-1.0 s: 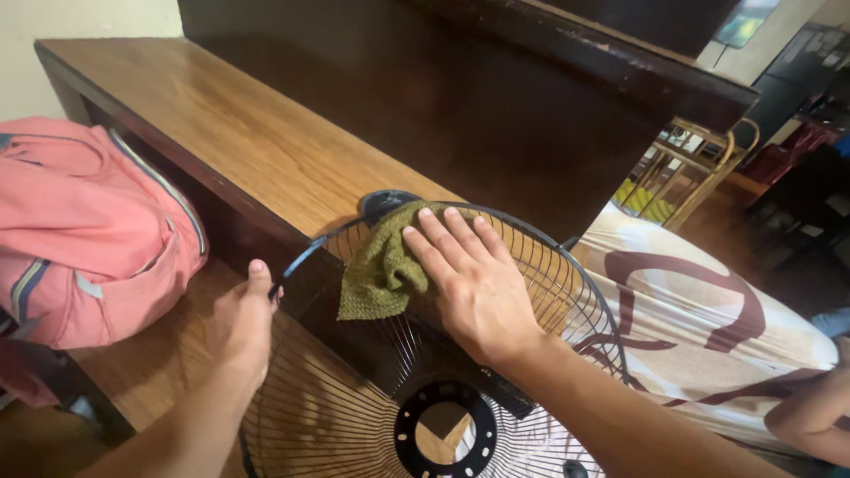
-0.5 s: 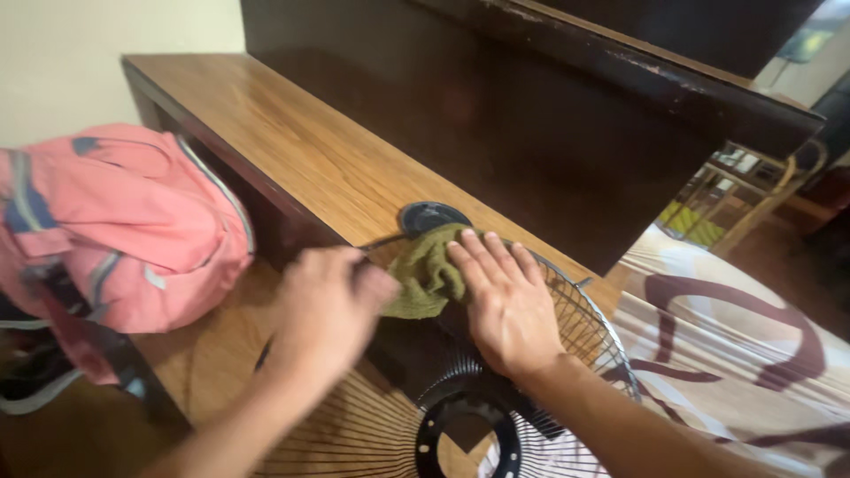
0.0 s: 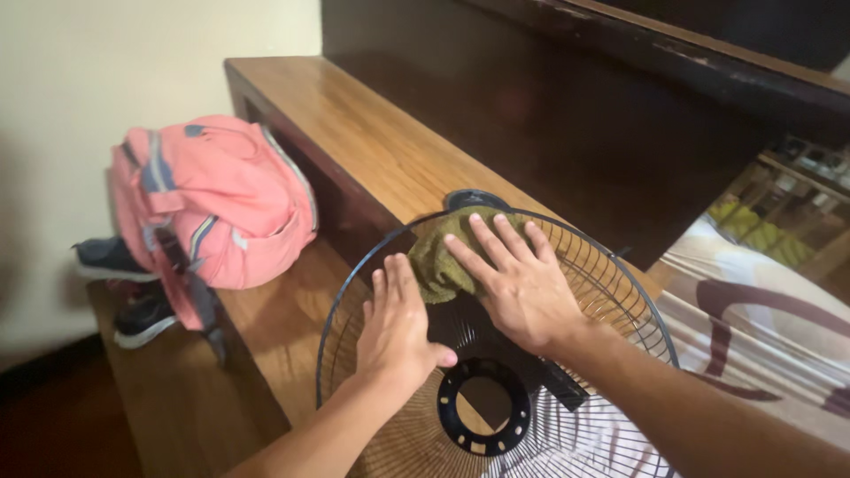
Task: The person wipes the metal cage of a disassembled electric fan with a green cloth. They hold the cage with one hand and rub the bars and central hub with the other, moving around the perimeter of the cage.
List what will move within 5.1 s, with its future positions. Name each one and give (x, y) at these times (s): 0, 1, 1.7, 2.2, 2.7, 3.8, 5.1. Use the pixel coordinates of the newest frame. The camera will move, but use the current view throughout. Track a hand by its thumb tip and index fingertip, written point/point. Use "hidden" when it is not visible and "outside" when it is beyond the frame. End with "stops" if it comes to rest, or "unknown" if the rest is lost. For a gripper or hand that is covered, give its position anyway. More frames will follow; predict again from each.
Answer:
green cloth: (449, 252) (471, 221) (439, 243) (460, 247) (457, 243) (448, 286) (455, 290)
black wire fan cage: (491, 365) (502, 379) (499, 361) (505, 363) stops
left hand: (452, 359)/(398, 252) (455, 362)/(392, 261) (459, 365)/(394, 266) (457, 368)/(397, 268) (457, 372)/(397, 270) (452, 365)/(397, 275) (454, 370)/(394, 268)
right hand: (478, 290)/(449, 234) (494, 222)/(497, 206) (474, 248)/(465, 218) (489, 262)/(488, 232) (484, 253)/(486, 220) (490, 333)/(477, 293) (478, 352)/(480, 296)

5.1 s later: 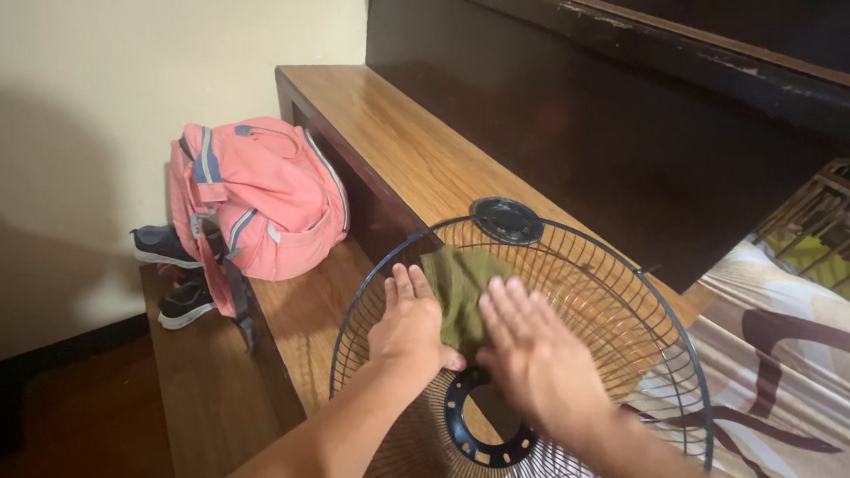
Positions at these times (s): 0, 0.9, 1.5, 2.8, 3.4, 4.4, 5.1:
green cloth: (464, 289) (470, 243) (519, 242) (510, 268) (523, 278) (576, 280) (550, 292)
black wire fan cage: (515, 369) (510, 373) (513, 367) (514, 359) (510, 366) (516, 354) (504, 343)
left hand: (461, 370)/(408, 266) (462, 373)/(409, 267) (460, 373)/(406, 267) (462, 376)/(405, 272) (460, 377)/(407, 271) (456, 333)/(497, 253) (474, 310)/(485, 254)
right hand: (483, 352)/(489, 297) (487, 242)/(492, 215) (548, 228)/(542, 212) (557, 327)/(532, 300) (571, 283)/(549, 259) (605, 268)/(599, 248) (471, 227)/(494, 235)

